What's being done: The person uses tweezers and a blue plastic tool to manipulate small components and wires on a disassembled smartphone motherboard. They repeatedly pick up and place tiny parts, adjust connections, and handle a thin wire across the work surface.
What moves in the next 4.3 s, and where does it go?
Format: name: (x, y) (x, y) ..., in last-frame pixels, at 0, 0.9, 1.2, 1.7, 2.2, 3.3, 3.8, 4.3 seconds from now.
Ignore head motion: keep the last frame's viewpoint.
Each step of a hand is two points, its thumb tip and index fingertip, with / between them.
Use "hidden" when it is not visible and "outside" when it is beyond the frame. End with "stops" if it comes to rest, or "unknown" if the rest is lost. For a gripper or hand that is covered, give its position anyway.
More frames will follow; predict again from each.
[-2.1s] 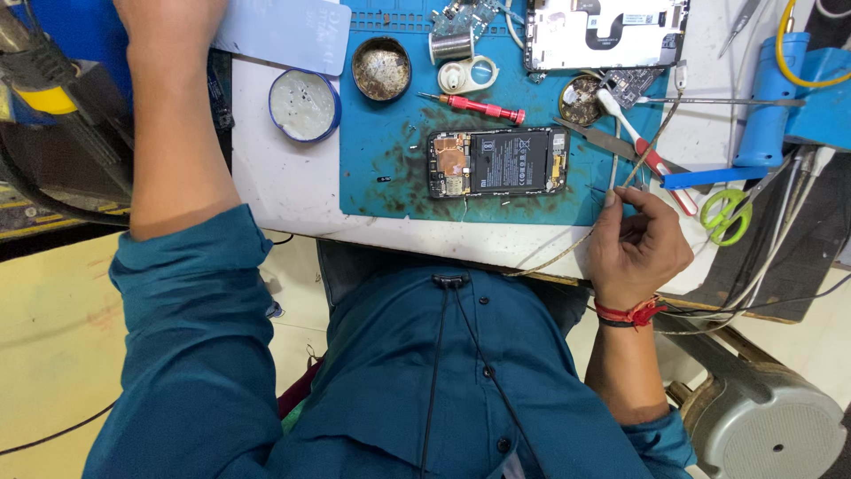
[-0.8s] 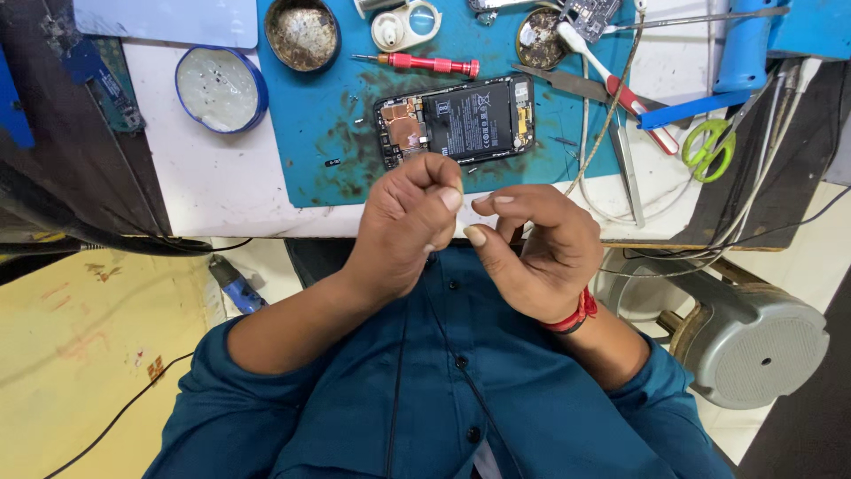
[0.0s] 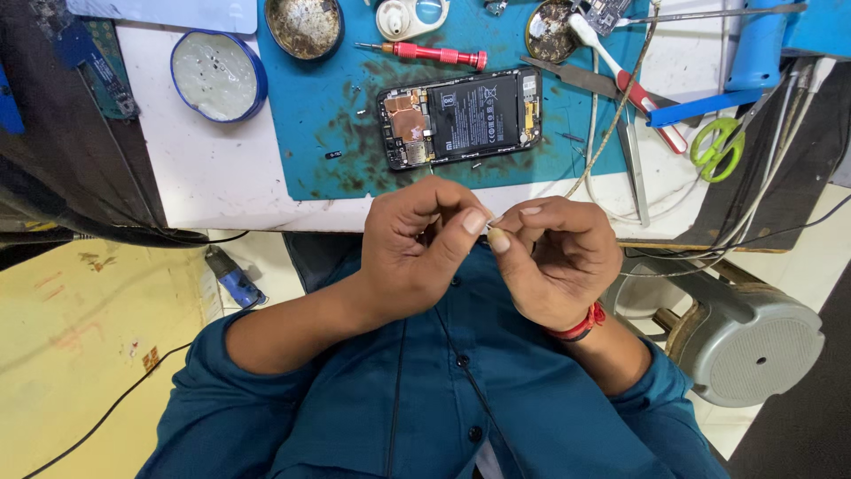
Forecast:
short silver wire piece: (488, 228) (486, 243) (488, 244) (492, 240) (573, 122) (571, 109) stops
left hand: (475, 219)/(479, 225) (475, 227)/(459, 241) (479, 230)/(462, 242) (453, 226)/(444, 232) (409, 202)/(401, 209) outside outside outside
right hand: (499, 235)/(534, 215) (499, 255)/(542, 232) (494, 259)/(542, 235) (515, 226)/(540, 218) (585, 128)/(598, 123) (587, 117)/(597, 126) (587, 114)/(599, 123) (585, 114)/(598, 119)

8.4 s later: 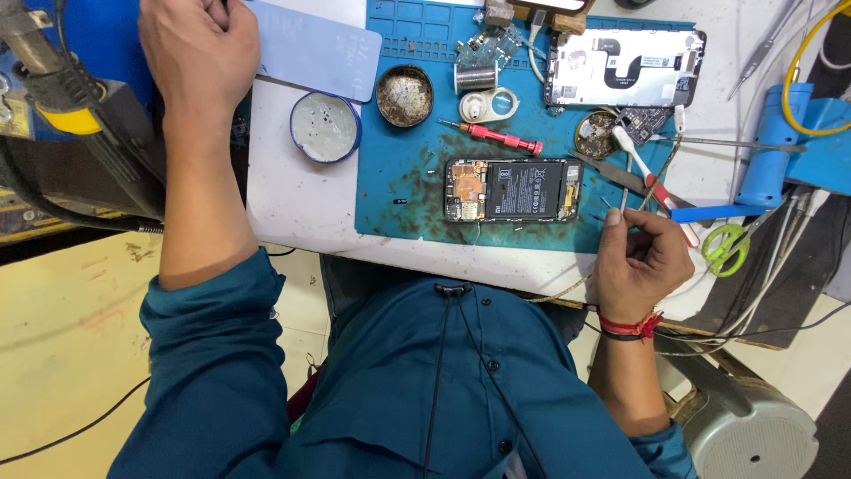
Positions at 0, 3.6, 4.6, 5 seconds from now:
left hand: (219, 10)/(216, 41) outside (517, 276)/(510, 282) (517, 271)/(521, 283)
right hand: (617, 210)/(628, 216) (621, 216)/(634, 223) (525, 283)/(536, 272) (527, 286)/(539, 280)

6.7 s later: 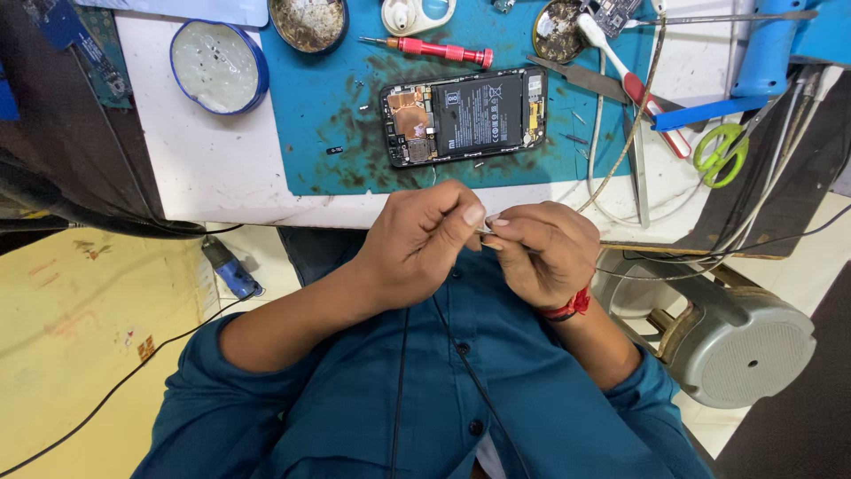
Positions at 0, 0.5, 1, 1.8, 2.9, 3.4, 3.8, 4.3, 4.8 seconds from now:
blue-handled craft knife: (705, 112) (705, 112) (705, 112) (705, 112) (670, 108) (713, 153) (636, 210) (580, 222) (559, 206)
thin dark wire piece: (484, 230) hidden hidden (514, 198) (506, 204) (510, 204) (536, 177) stops
left hand: (482, 214)/(477, 228) outside outside (500, 206)/(514, 186) (490, 213)/(491, 201) (495, 213)/(494, 204) (523, 190)/(524, 179) stops
right hand: (485, 234)/(501, 223) (490, 225)/(504, 212) (547, 203)/(557, 195) (531, 211)/(544, 213) (685, 76)/(753, 76) (713, 145)/(749, 134) (642, 226)/(622, 198) (598, 229)/(572, 211) (567, 232)/(575, 207)

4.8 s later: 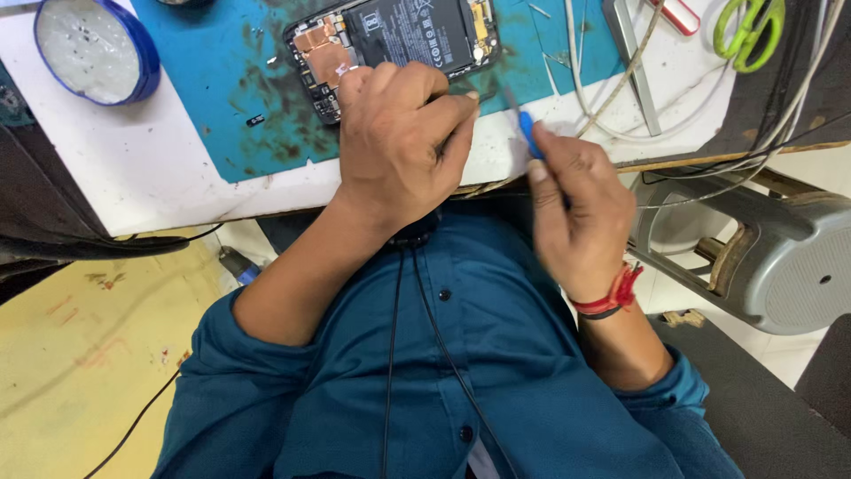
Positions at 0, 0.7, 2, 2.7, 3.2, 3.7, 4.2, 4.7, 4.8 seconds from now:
blue-handled craft knife: (528, 130) (507, 133) (498, 126) (495, 119) (495, 122) (498, 121) (499, 117) (583, 118) (576, 108)
left hand: (471, 111)/(468, 109) (470, 110)/(465, 115) (469, 123)/(469, 112) (472, 127)/(465, 122) stops
right hand: (542, 160)/(545, 126) (522, 166)/(520, 137) (516, 168)/(507, 126) (513, 172)/(503, 124) (512, 170)/(502, 127) (516, 173)/(505, 125) (517, 168)/(508, 126) (538, 135)/(568, 90) (529, 130)/(565, 84)

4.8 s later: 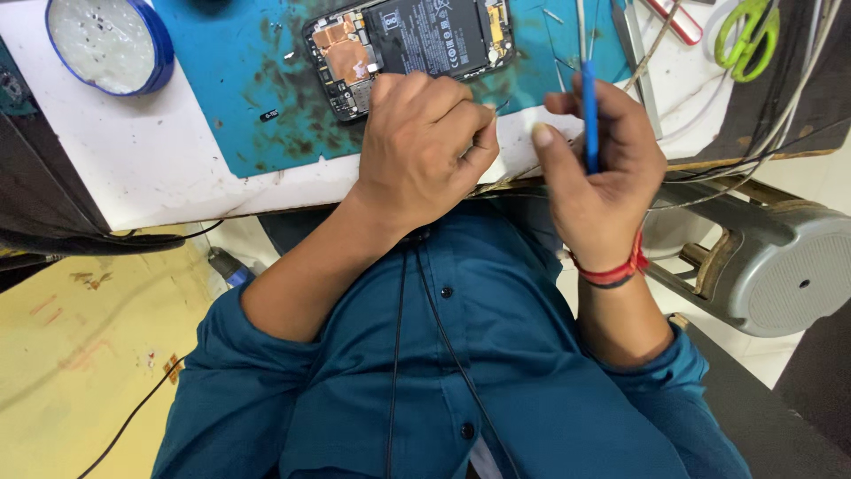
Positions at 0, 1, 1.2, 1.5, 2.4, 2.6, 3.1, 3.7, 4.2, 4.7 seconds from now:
blue-handled craft knife: (589, 113) (648, 84) (645, 87) (619, 96) (503, 131) (506, 125) (515, 98) (657, 83) (491, 168) (572, 150)
thin dark wire piece: (501, 105) hidden hidden hidden (467, 148) (468, 146) hidden hidden hidden hidden
left hand: (496, 124)/(483, 122) (568, 1)/outside outside (494, 29)/(485, 12) (461, 168)/(460, 153) (458, 161)/(454, 152) (457, 144)/(454, 130) (464, 155)/(460, 138) (447, 161)/(446, 145) (458, 161)/(454, 145)
right hand: (544, 133)/(579, 90) (585, 106)/(625, 91) (579, 113)/(618, 92) (559, 121)/(601, 94) (483, 154)/(505, 118) (483, 146)/(505, 115) (513, 107)/(524, 83) (626, 106)/(637, 74) (509, 143)/(497, 108) (551, 141)/(551, 124)

